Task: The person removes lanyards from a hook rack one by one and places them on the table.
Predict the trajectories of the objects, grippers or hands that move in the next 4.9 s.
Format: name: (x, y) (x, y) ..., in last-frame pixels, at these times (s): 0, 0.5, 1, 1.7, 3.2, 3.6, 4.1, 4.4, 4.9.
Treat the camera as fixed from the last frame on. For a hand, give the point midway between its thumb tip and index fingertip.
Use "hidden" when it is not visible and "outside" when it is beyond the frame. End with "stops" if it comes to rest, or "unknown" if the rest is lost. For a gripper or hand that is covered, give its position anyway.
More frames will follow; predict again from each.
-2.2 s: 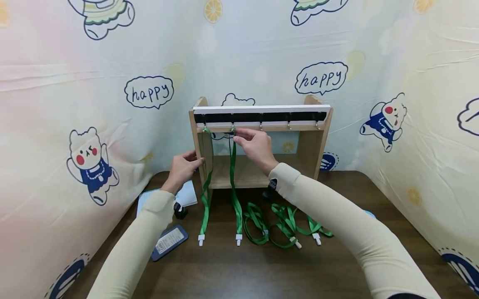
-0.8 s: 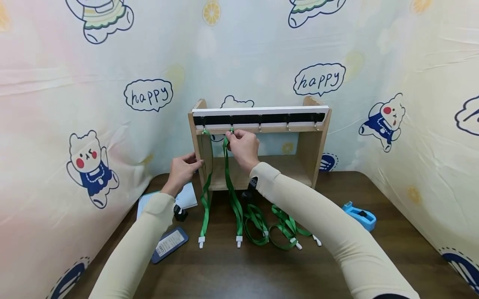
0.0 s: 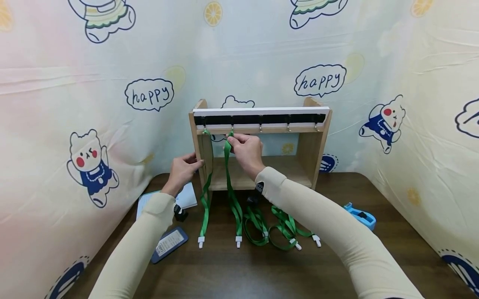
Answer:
green lanyard with white clip: (231, 193) (230, 195) (227, 202) (234, 216) (233, 228) stops
right hand: (221, 136) (220, 141) (221, 159) (224, 191) (221, 205) (221, 206) (223, 204) (223, 199) (226, 182)

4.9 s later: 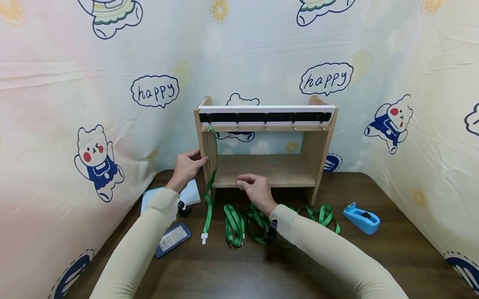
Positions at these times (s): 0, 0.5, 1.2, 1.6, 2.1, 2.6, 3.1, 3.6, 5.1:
green lanyard with white clip: (209, 190) (209, 190) (209, 190) (209, 190) (209, 190) (205, 191) (204, 190) (203, 191) (204, 201)
right hand: (230, 180) (237, 149) (218, 133) (208, 133) (201, 133) (195, 132) (196, 132) (196, 133) (192, 169)

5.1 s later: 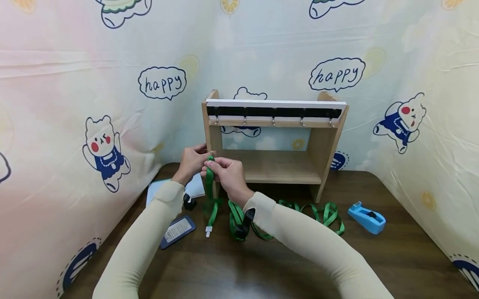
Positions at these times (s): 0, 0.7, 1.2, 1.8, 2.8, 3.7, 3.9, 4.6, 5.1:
green lanyard with white clip: (210, 195) (213, 211) (215, 217) stops
right hand: (199, 163) (201, 190) (203, 193) (206, 194) (208, 197) (221, 184) (233, 176) (263, 159) (286, 154)

